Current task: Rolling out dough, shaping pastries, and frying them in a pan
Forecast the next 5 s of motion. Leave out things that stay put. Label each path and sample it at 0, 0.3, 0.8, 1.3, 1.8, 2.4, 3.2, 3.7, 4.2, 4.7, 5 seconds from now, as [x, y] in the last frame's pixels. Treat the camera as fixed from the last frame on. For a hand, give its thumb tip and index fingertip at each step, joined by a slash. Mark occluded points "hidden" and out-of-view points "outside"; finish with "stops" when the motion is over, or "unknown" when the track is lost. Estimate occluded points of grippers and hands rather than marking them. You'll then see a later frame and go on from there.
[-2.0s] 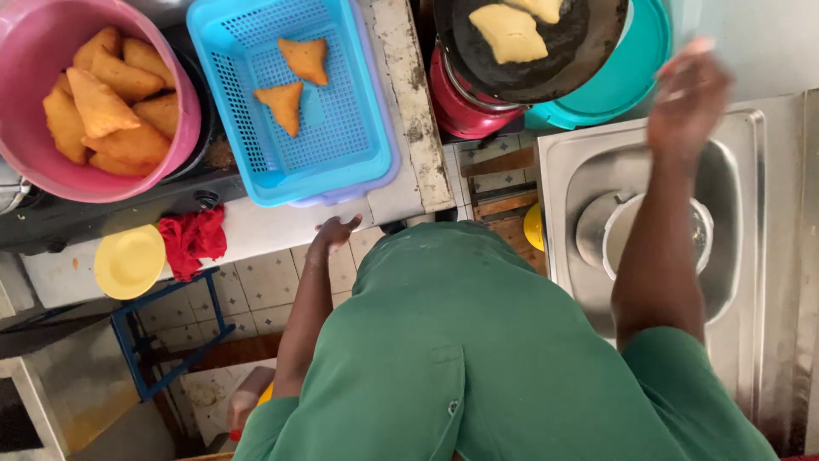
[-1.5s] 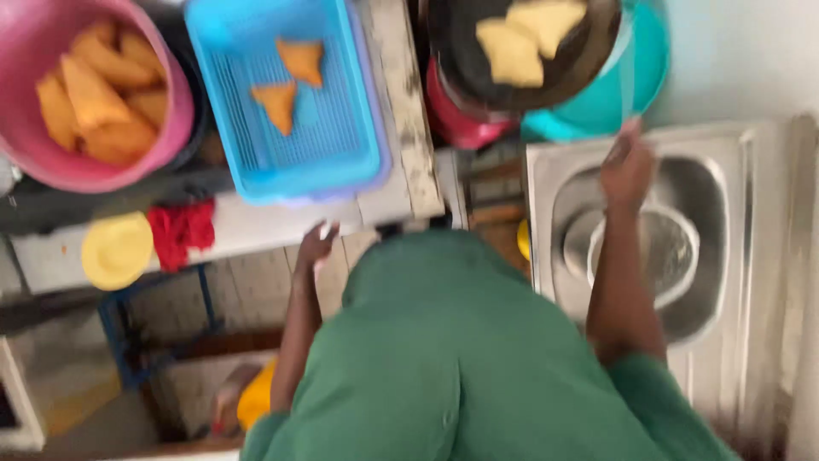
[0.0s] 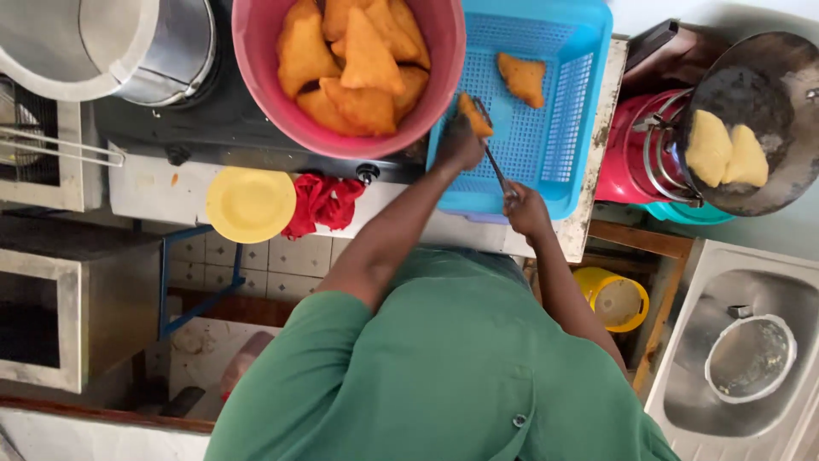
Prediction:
slotted metal spatula: [493, 160] [530, 190] [501, 95] [558, 169] [549, 206] [539, 191] [514, 158] [490, 121] [490, 121] [490, 121] hidden
golden fried triangular pastry: [473, 117] [519, 135] outside outside outside outside outside hidden hidden hidden hidden
golden fried triangular pastry: [522, 78] [522, 78] [522, 78] [522, 78] [528, 89] outside outside hidden hidden hidden hidden
left hand: [486, 138]/[465, 113] [512, 158]/[510, 125] [350, 7]/outside [537, 86]/[530, 57] [521, 108]/[520, 73] outside [476, 262]/[470, 251] [462, 329]/[449, 313] [390, 400]/[373, 387] outside outside
right hand: [510, 201]/[501, 184] [542, 229]/[540, 209] [537, 179]/[538, 154] [561, 222]/[561, 211] [550, 261]/[554, 241] [550, 243]/[548, 228] [532, 222]/[535, 193] [493, 258]/[481, 246] [451, 298]/[442, 285] [352, 366]/[341, 349] [309, 395]/[298, 384]

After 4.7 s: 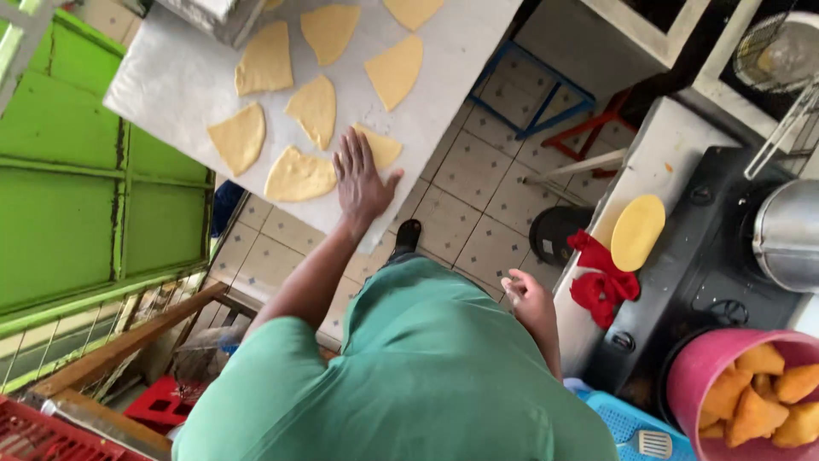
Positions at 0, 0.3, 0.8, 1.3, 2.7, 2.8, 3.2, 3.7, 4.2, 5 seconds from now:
flat raw dough wedge: [412, 9] [412, 9] outside [406, 5] [171, 76] stops
flat raw dough wedge: hidden hidden outside outside outside outside outside outside outside [411, 151]
left hand: [405, 174]/[361, 134] [411, 167]/[365, 129] [423, 46]/[382, 28] [370, 8]/outside [132, 139]/[138, 127] [139, 137]/[147, 129] [316, 85]/[317, 66] outside outside [369, 163]/[393, 153]
right hand: [502, 285]/[509, 273] [485, 228]/[487, 213] [434, 3]/outside [427, 8]/outside outside outside outside outside outside outside

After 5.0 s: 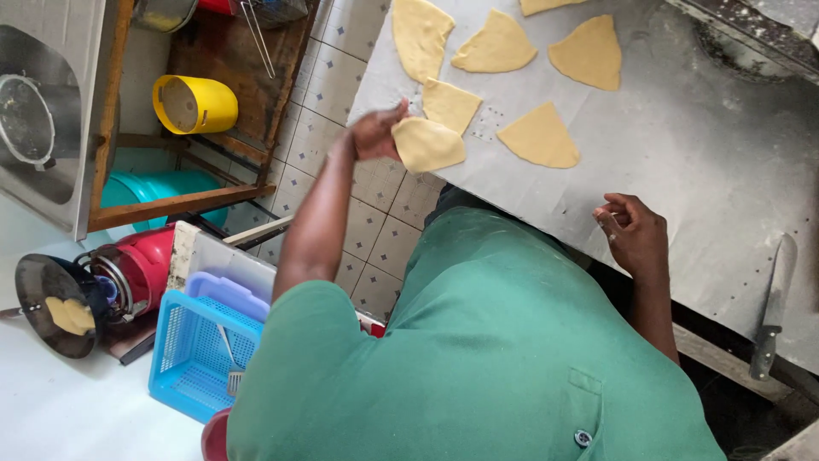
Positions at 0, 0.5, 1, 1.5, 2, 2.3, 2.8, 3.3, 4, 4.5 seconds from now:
flat raw dough wedge: [427, 145] [427, 139] [428, 137] [391, 120] [395, 107] [378, 101] stops
black-handled kitchen knife: [774, 305] [774, 305] [774, 305] [774, 305] [774, 305] [774, 305] [805, 308] outside outside outside
left hand: [405, 98]/[429, 126] [413, 124]/[407, 107] [421, 120]/[414, 116] [382, 105]/[375, 89] [392, 81]/[380, 65] [465, 118]/[458, 70] [535, 131]/[530, 85] [728, 206]/[740, 167] [675, 220]/[676, 194] [694, 218]/[692, 195]
right hand: [598, 210]/[605, 200] [560, 201]/[571, 193] [441, 155]/[460, 149] [405, 133]/[416, 120] [459, 150]/[463, 149] [518, 175]/[518, 155] [782, 330]/[808, 334] outside unknown

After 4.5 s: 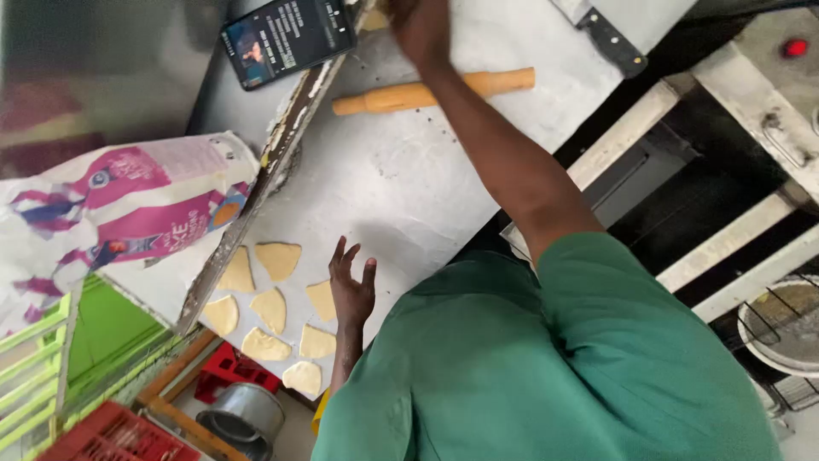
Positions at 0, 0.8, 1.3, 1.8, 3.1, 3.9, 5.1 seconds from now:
wooden rolling pin: [433, 91] [433, 91] [433, 91] [433, 91] [465, 195] [503, 49] [503, 49]
round lump of dough: hidden hidden hidden [384, 36] [350, 258] [377, 251] [357, 284]
left hand: [374, 258]/[361, 246] [371, 259]/[360, 249] [365, 259]/[355, 250] [359, 260]/[350, 247] [311, 254]/[341, 232] [340, 240]/[376, 224] [360, 275]/[352, 262]
right hand: [363, 30]/[374, 32] [314, 68]/[330, 61] [300, 57]/[318, 41] [366, 25]/[375, 19] [448, 227]/[422, 185] [362, 238]/[357, 223] [353, 309]/[349, 276]

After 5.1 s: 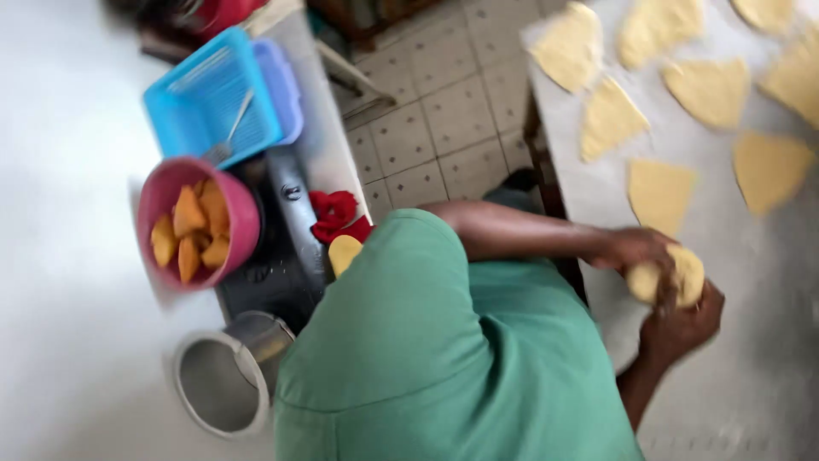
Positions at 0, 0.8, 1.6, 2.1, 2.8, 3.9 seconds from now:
round lump of dough: [668, 275] [642, 252] [673, 282] [691, 256] [708, 263] [668, 244]
left hand: [670, 280]/[685, 274] [633, 250]/[669, 253] [759, 260]/[735, 306] [751, 196]/[768, 277] [754, 228]/[744, 281] [730, 228]/[700, 262]
right hand: [666, 282]/[689, 284] [639, 268]/[668, 254] [740, 351]/[740, 283] [752, 302]/outside [694, 251]/[764, 261] outside

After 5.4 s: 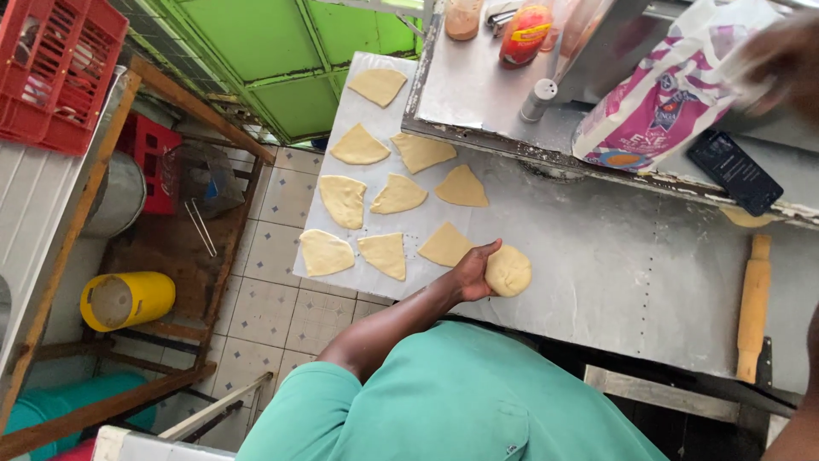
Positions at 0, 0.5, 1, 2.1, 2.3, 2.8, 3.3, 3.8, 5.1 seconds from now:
round lump of dough: [508, 270] [547, 258] [551, 248] [553, 256] [570, 260] [565, 263] [570, 254] [589, 266] [541, 286]
left hand: [500, 240]/[516, 254] [526, 232]/[544, 241] [524, 237]/[546, 247] [514, 253]/[524, 259] [552, 252]/[547, 230] [546, 252]/[544, 228] [548, 263]/[547, 256] [577, 288]/[589, 251] [432, 288]/[393, 267]
right hand: [742, 85]/[750, 91] [606, 234]/[587, 228] [580, 264]/[550, 253] [548, 271]/[569, 253] [580, 274]/[579, 265] [573, 284]/[580, 285] [557, 268]/[569, 260] [664, 324]/[675, 313] unknown

